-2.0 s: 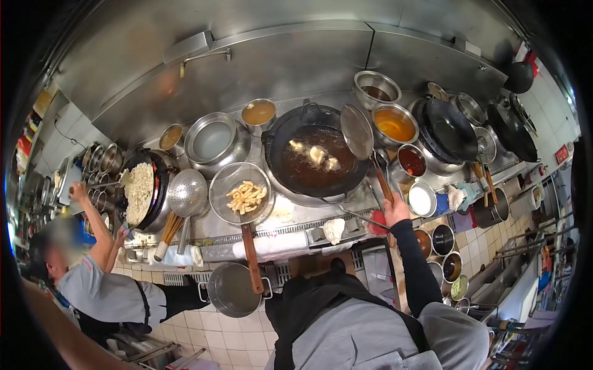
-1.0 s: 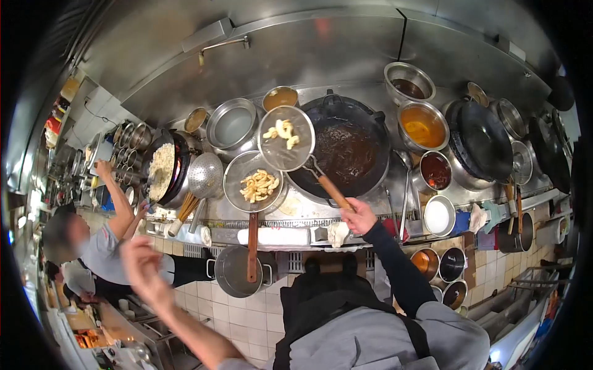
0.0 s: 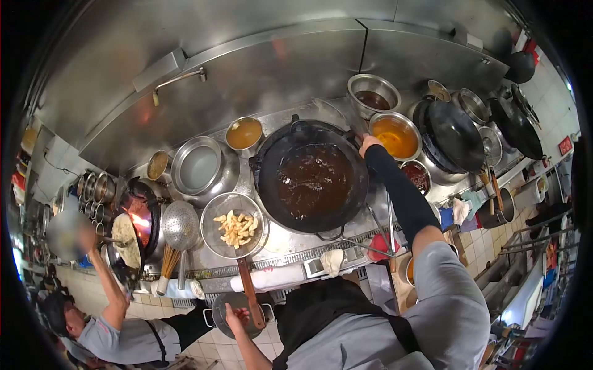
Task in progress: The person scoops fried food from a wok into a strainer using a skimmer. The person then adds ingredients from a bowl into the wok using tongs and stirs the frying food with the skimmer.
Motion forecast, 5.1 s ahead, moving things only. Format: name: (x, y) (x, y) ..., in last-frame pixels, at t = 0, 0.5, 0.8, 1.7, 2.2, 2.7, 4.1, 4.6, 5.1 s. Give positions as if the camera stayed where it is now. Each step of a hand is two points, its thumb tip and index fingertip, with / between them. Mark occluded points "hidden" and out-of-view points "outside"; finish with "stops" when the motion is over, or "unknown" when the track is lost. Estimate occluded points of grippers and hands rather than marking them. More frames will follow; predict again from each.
small mesh skimmer with wooden handle: (332, 113) (324, 42) (339, 68) (448, 265) outside outside (409, 262) (230, 227) (237, 227)
large mesh strainer with wooden handle: (232, 225) (233, 225) (232, 227) (423, 223) outside outside (374, 262) (229, 233) (232, 227)
batch of golden fried food pieces: (236, 228) (237, 229) (235, 230) (428, 239) outside outside outside stops
left hand: (226, 304)/(239, 311) (251, 296)/(255, 298) (248, 296)/(251, 298) (363, 320)/(358, 320) outside outside outside/(330, 362) (241, 308)/(243, 308) (245, 298)/(246, 299)
right hand: (364, 143)/(364, 134) (383, 94)/(382, 73) (373, 155)/(377, 143) (404, 362)/(413, 352) outside outside (378, 368)/(376, 358) (270, 300)/(273, 303) (383, 254)/(392, 242)

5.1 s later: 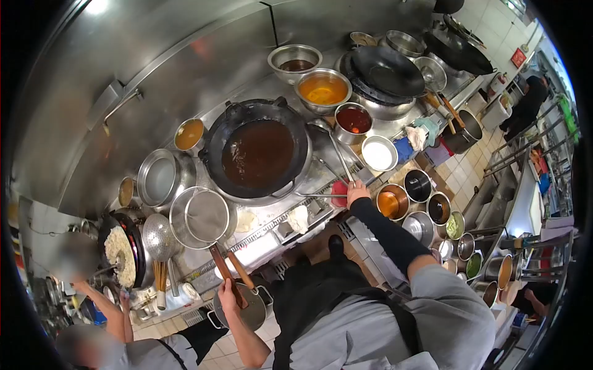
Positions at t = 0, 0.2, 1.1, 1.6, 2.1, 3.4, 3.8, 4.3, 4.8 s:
metal tongs: (331, 170) (331, 170) (358, 207) (454, 343) (435, 367) (388, 248) (318, 189) (271, 135) (268, 188)
small steel bowl of white battered pieces: (445, 353) (445, 353) (445, 353) (445, 353) (445, 353) (343, 222) (265, 195) (241, 204) (239, 205)
left hand: (228, 279)/(230, 281) (228, 282)/(224, 282) (315, 253)/(314, 248) (397, 294)/(398, 291) (424, 349)/(423, 348) (325, 236)/(322, 235) (256, 216)/(256, 218) (239, 226)/(239, 227) (234, 223)/(234, 225)
right hand: (346, 197)/(351, 183) (350, 193)/(351, 179) (365, 233)/(370, 226) (439, 354)/(440, 354) outside (413, 272)/(414, 253) (357, 196)/(347, 181) (292, 139)/(291, 131) (295, 178)/(287, 169)

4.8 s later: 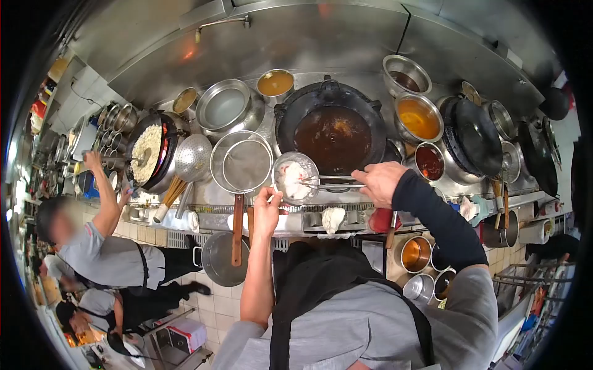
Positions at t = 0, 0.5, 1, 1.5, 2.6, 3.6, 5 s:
metal tongs: (334, 182) (361, 156) (327, 164) (347, 163) (329, 161) (312, 156) (347, 145)
small steel bowl of white battered pieces: (296, 179) (287, 176) (290, 168) (291, 168) (300, 163) (280, 163) (273, 170)
left hand: (281, 192)/(279, 194) (274, 188)/(273, 190) (274, 182)/(272, 185) (277, 181)/(276, 183) (283, 174)/(282, 178) (264, 176)/(263, 179) (262, 182)/(261, 185)
right hand: (366, 191)/(364, 178) (389, 166)/(387, 154) (353, 171)/(351, 158) (376, 175)/(373, 160) (361, 168)/(359, 158) (341, 160)/(340, 150) (376, 156)/(373, 143)

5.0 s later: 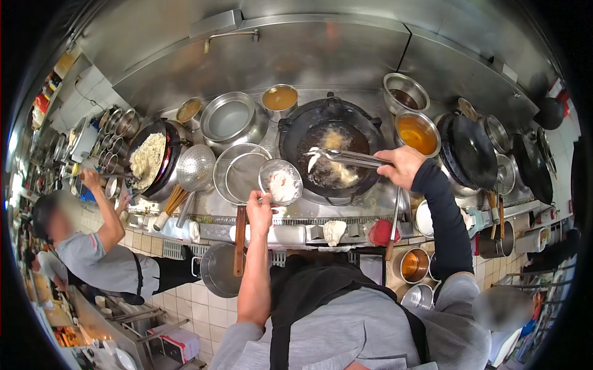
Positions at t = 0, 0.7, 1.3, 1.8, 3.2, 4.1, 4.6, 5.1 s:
metal tongs: (354, 159) (329, 178) (339, 159) (334, 161) (363, 148) (361, 159) (326, 168) (334, 170)
small steel bowl of white battered pieces: (280, 182) (291, 179) (280, 180) (279, 183) (288, 183) (284, 176) (287, 169) (278, 173)
left hand: (269, 194)/(268, 197) (275, 192)/(273, 195) (268, 193)/(267, 196) (269, 195)/(267, 198) (277, 197)/(276, 199) (272, 187)/(271, 189) (274, 181)/(271, 183) (267, 185)/(266, 188)
right hand: (381, 170)/(378, 158) (358, 187)/(355, 175) (356, 177)/(360, 167) (363, 171)/(359, 160) (381, 155)/(383, 149) (386, 172)/(385, 159) (350, 178)/(353, 169) (357, 178)/(359, 169)

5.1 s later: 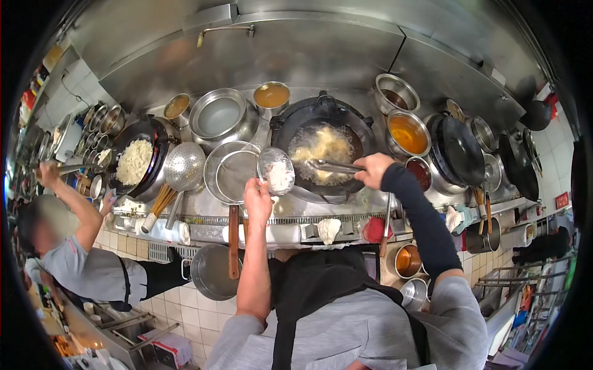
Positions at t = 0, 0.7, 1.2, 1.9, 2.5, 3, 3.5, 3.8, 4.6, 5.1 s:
metal tongs: (335, 167) (336, 171) (363, 134) (331, 173) (349, 151) (336, 169) (349, 167) (338, 176) (341, 177) (340, 171)
small steel bowl of white battered pieces: (276, 171) (284, 167) (280, 172) (291, 166) (287, 168) (291, 172) (293, 168) (302, 172) (302, 169) (307, 169)
left hand: (265, 184)/(264, 186) (269, 182)/(268, 183) (267, 184)/(266, 186) (277, 181)/(274, 183) (275, 182)/(273, 184) (278, 184)/(275, 186) (281, 182)/(278, 184) (287, 185)/(283, 186) (288, 180)/(285, 182) (292, 182)/(289, 184)
right hand: (358, 176)/(359, 167) (364, 182)/(361, 170) (380, 147)/(384, 141) (358, 182)/(358, 173) (364, 166)/(368, 162) (364, 181)/(363, 168) (366, 183)/(370, 177) (362, 186)/(365, 180) (362, 190)/(365, 183) (363, 181)/(364, 172)

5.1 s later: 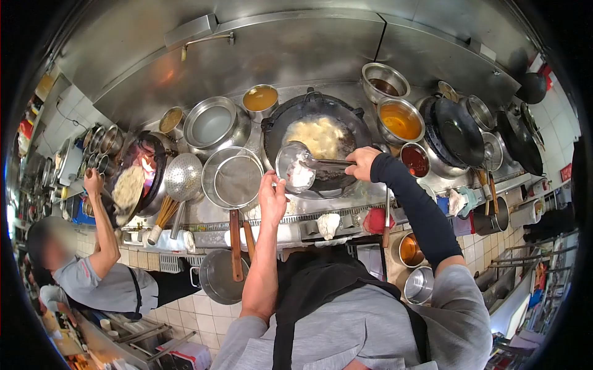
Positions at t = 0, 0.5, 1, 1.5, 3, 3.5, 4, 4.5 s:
metal tongs: (327, 165) (343, 165) (322, 171) (343, 164) (316, 172) (330, 158) (321, 154) (329, 144)
small steel bowl of white battered pieces: (296, 166) (283, 170) (289, 169) (278, 169) (287, 165) stops
left hand: (282, 181)/(279, 184) (273, 183)/(271, 185) (277, 185)/(275, 186) (268, 185)/(266, 186) (274, 184)/(271, 185) (274, 183)/(271, 185) stops
right hand: (351, 172)/(352, 163) (363, 173)/(365, 164) (348, 180)/(351, 173) (357, 181)/(361, 173) (344, 180)/(349, 175) (360, 166)/(359, 157) (347, 161)/(348, 155) (359, 152)/(357, 142)

